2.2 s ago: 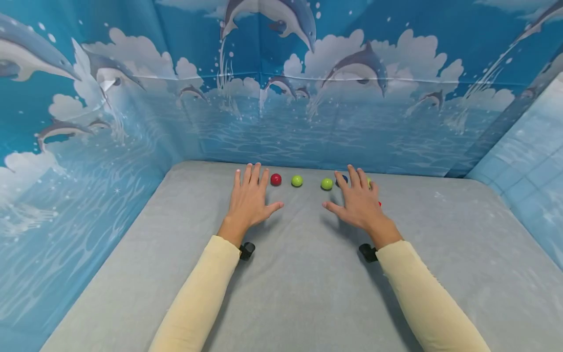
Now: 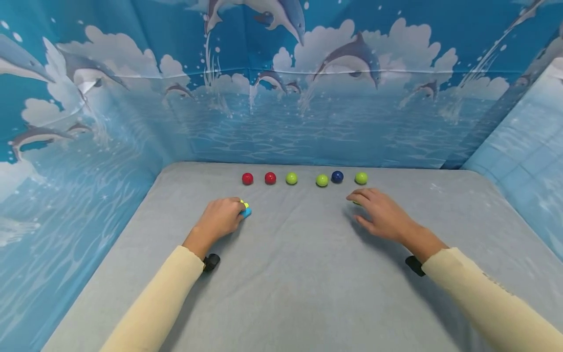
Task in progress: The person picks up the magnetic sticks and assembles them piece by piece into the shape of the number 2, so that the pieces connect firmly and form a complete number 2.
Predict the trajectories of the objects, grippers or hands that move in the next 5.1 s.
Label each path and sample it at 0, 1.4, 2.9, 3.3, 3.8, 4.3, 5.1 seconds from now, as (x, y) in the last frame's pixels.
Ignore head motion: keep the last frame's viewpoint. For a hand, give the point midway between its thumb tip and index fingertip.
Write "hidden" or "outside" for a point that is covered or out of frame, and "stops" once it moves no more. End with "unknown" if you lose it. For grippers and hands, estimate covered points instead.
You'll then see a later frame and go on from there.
blue magnetic stick: (245, 213) (283, 213) (300, 216) stops
green magnetic ball: (322, 180) (322, 180) (322, 180) (320, 183) (317, 186) (323, 189) (317, 207)
left hand: (253, 216) (292, 212) (307, 216) stops
right hand: (359, 208) (354, 205) (333, 177) (329, 184) (325, 187) (330, 188) (323, 206)

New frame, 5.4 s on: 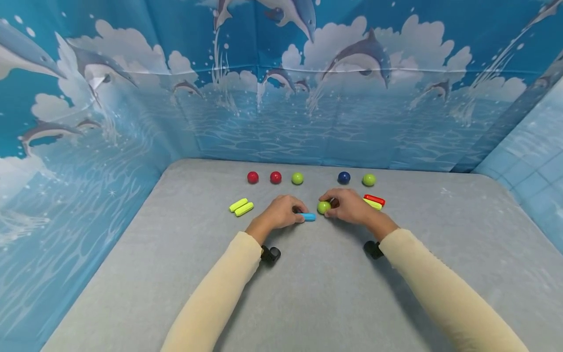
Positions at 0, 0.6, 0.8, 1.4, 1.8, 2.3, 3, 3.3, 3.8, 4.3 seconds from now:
blue magnetic stick: (306, 217) (303, 208) (300, 204) (310, 205) stops
left hand: (315, 217) (310, 208) (309, 206) (317, 203) (317, 203) (318, 204) (296, 189) (288, 181) stops

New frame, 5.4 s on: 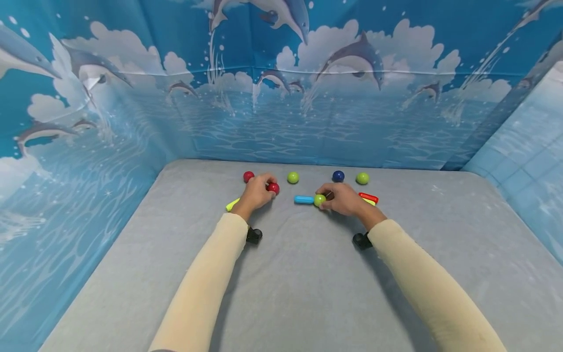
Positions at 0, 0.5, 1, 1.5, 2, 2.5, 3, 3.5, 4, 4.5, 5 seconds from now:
red magnetic ball: (274, 189) (278, 195) (282, 197) (287, 197) (289, 197) (289, 199) (290, 199) (290, 198) hidden hidden hidden
left hand: (285, 188) (289, 193) (292, 197) (297, 197) (299, 197) (302, 196) (303, 198) (305, 199) (317, 198) (327, 199) (329, 200)
right hand: (327, 201) (327, 201) (327, 201) (326, 200) (327, 199) (328, 200) (329, 199) (360, 195) (371, 204) stops

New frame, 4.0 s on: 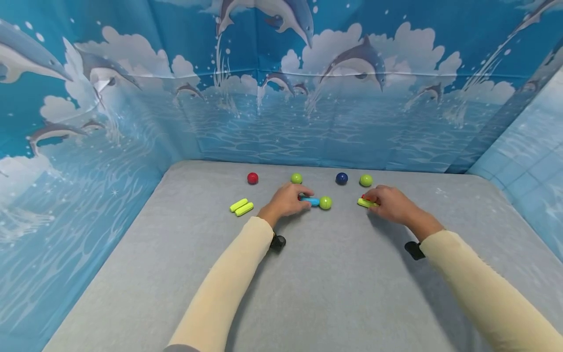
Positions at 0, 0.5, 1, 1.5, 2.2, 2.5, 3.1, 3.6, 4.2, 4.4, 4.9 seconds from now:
yellow-green magnetic stick: (366, 203) (365, 206) (364, 208) (362, 209) (352, 211) (344, 211) (335, 212) (332, 212) stops
left hand: (321, 199) (330, 200) stops
right hand: (375, 205) (373, 208) (373, 209) (369, 211) (357, 211) (350, 213) (342, 212) stops

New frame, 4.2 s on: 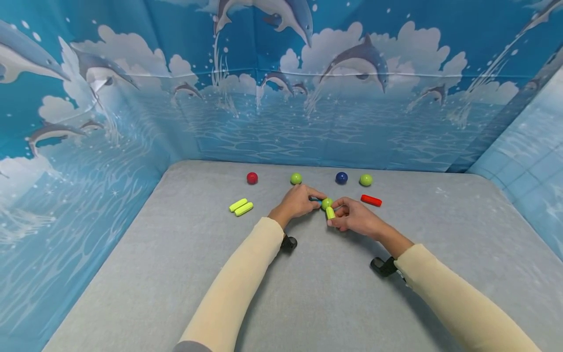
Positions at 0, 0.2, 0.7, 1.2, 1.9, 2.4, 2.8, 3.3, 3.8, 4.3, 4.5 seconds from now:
right hand: (338, 215) (337, 215) (337, 213) (341, 201) (346, 195) (369, 178) (379, 180) (377, 183) (379, 182) (380, 178) (380, 178)

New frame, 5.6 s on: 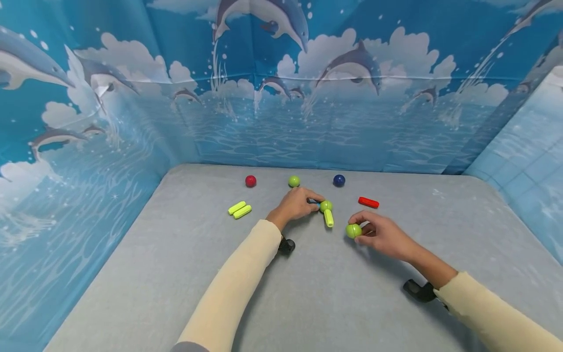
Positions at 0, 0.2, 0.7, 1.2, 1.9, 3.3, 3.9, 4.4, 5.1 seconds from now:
green magnetic ball: (354, 231) (351, 232) (342, 235) (336, 233) (333, 231) (328, 226) stops
left hand: (330, 204) (330, 204) (330, 204) (330, 204) (331, 203) (308, 196) (292, 194) (257, 206) (253, 211)
right hand: (360, 232) (359, 233) (352, 235) (346, 235) (342, 232) (339, 227) stops

